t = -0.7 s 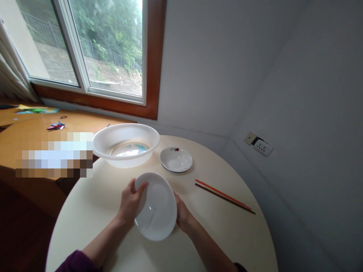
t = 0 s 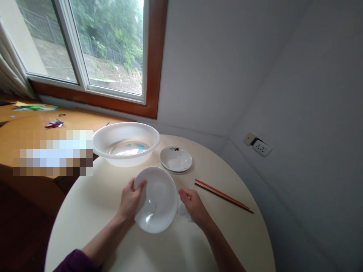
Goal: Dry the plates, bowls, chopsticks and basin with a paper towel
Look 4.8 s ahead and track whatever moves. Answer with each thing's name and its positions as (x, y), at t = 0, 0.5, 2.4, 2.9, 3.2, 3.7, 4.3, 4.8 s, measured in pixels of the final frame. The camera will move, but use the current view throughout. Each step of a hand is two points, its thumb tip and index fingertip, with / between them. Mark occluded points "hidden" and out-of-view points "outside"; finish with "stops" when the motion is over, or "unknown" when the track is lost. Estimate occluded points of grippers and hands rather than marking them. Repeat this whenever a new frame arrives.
white shallow dish: (155, 200) (157, 192) (176, 156) stops
white paper towel: (183, 209) (175, 214) (189, 172) (193, 173) (220, 195) hidden hidden (203, 194)
dark brown chopstick: (223, 197) (223, 197) (223, 197) (223, 197) (223, 197) (216, 204) (179, 198) (182, 194)
red-orange chopstick: (222, 193) (222, 193) (222, 193) (222, 193) (222, 193) (213, 198) (176, 189) (178, 186)
left hand: (147, 180)/(145, 182) (139, 177)/(140, 180) (142, 180)/(144, 183) (141, 181)/(143, 184) (141, 181)/(143, 183) (142, 181)/(144, 183) (157, 196)/(162, 194) (157, 192)/(158, 194)
right hand: (179, 187)/(181, 203) (170, 197)/(170, 210) (184, 158)/(183, 161) (186, 164)/(188, 167) (210, 188)/(209, 180) (218, 198)/(218, 195) (181, 190)/(183, 185) (208, 182)/(201, 180)

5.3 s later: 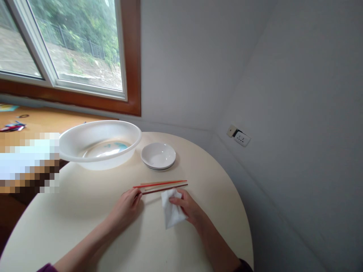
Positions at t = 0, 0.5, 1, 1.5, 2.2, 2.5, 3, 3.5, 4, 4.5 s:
white paper towel: (172, 208) (158, 208) (157, 199) (166, 194) (197, 179) (187, 182) (160, 202) (162, 200) (163, 199) (186, 183)
dark brown chopstick: (163, 190) (174, 189) (173, 186) (176, 189) (166, 194) (148, 184) (121, 182) (160, 190) (167, 195) (163, 194)
left hand: (142, 193)/(142, 199) (152, 204)/(149, 212) (150, 203)/(158, 201) (152, 202)/(146, 212) (151, 201)/(144, 212) (137, 186)/(137, 183) (139, 187)/(142, 190) (151, 201)/(149, 210) (152, 204)/(158, 212) (151, 202)/(142, 213)
right hand: (169, 200)/(169, 196) (160, 204)/(159, 197) (157, 205)/(156, 195) (164, 194)/(162, 189) (194, 176)/(195, 179) (184, 180)/(184, 183) (157, 205)/(152, 199) (154, 204)/(153, 195) (157, 199)/(157, 200) (182, 181)/(182, 181)

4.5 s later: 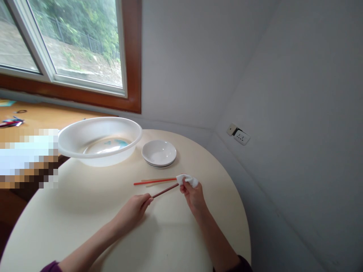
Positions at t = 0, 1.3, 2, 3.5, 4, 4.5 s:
white paper towel: (187, 180) (185, 183) (155, 219) (177, 213) (172, 210) (182, 198)
dark brown chopstick: (167, 190) (166, 190) (171, 195) (165, 204) (169, 208) (170, 207)
left hand: (152, 198)/(144, 209) (149, 198)/(142, 208) (163, 222)/(158, 228) (147, 195)/(143, 204) (137, 187)/(141, 183) (136, 184)/(139, 185)
right hand: (183, 178)/(183, 178) (185, 184)/(182, 181) (152, 216)/(147, 219) (178, 211)/(175, 209) (174, 210)/(171, 211) (179, 195)/(180, 200)

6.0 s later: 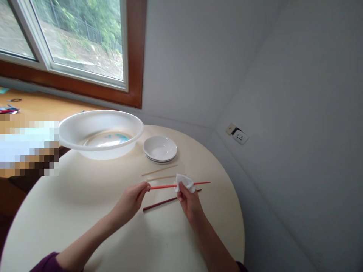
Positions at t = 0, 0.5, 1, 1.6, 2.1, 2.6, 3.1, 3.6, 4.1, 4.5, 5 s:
white paper towel: (185, 183) (201, 178) (171, 200) (169, 198) (183, 190) (195, 185) (195, 186) (192, 190) (163, 217) (165, 211) (191, 192)
red-orange chopstick: (175, 186) (167, 178) (134, 173) (164, 176) (171, 194) (168, 193) (166, 195) (148, 182) (136, 185) (138, 185) (161, 183)
left hand: (148, 187)/(148, 195) (137, 173)/(136, 182) (141, 175)/(142, 179) (153, 189)/(143, 202) (157, 202)/(147, 215) (151, 199)/(143, 212) (148, 199)/(140, 213) (139, 191)/(133, 203) (143, 194)/(139, 200) (155, 199)/(151, 207) (142, 181)/(142, 183)
right hand: (178, 182)/(179, 184) (194, 177)/(196, 177) (163, 203)/(166, 204) (163, 199)/(159, 202) (174, 188)/(177, 195) (189, 183)/(188, 187) (189, 184)/(188, 193) (189, 188)/(186, 195) (156, 223)/(159, 226) (157, 213)/(158, 216) (195, 194)/(185, 186)

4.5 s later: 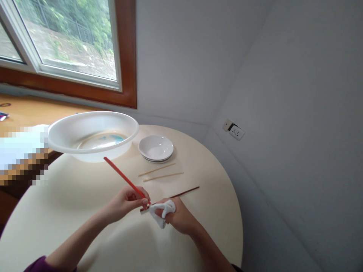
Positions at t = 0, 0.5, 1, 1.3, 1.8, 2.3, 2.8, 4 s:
white paper towel: (162, 211) (188, 190) (189, 188) (193, 184) (200, 181) (196, 179) (194, 181) (188, 184)
red-orange chopstick: (133, 186) (158, 183) (164, 190) (166, 190) (170, 194) stops
pale wooden chopstick: (163, 177) (163, 177) (163, 177) (163, 177) (163, 177) (163, 177) (165, 178) (177, 178)
left hand: (150, 200)/(146, 207) (138, 182)/(138, 184) (144, 197)/(142, 201) (144, 196)/(143, 200) (151, 195)/(149, 202) (143, 181)/(148, 179) (142, 180)/(146, 182) (155, 187)/(153, 193)
right hand: (153, 213)/(154, 216) (192, 192)/(182, 184) (193, 191)/(185, 186) (195, 188)/(188, 178) (196, 180)/(196, 175) (191, 179)/(194, 176) (188, 181)/(191, 176) (183, 184)/(182, 185)

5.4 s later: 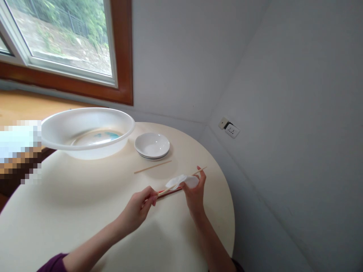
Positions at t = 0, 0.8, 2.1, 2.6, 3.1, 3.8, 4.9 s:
white paper towel: (183, 182) (179, 185) (203, 186) (178, 194) (183, 192) (157, 189) (161, 188)
pale wooden chopstick: (180, 184) (179, 187) (174, 192) (145, 187) (143, 185) (140, 187) (160, 180)
left hand: (156, 196)/(152, 204) (157, 197)/(155, 205) (158, 192)/(153, 203) (153, 186)/(155, 187) (148, 180)/(145, 195) (152, 183)/(144, 190) (157, 189)/(152, 204)
right hand: (180, 180)/(196, 168) (180, 180)/(180, 175) (202, 172)/(200, 185) (176, 183)/(175, 193) (185, 177)/(178, 183) (166, 184)/(162, 192) (167, 190)/(159, 189)

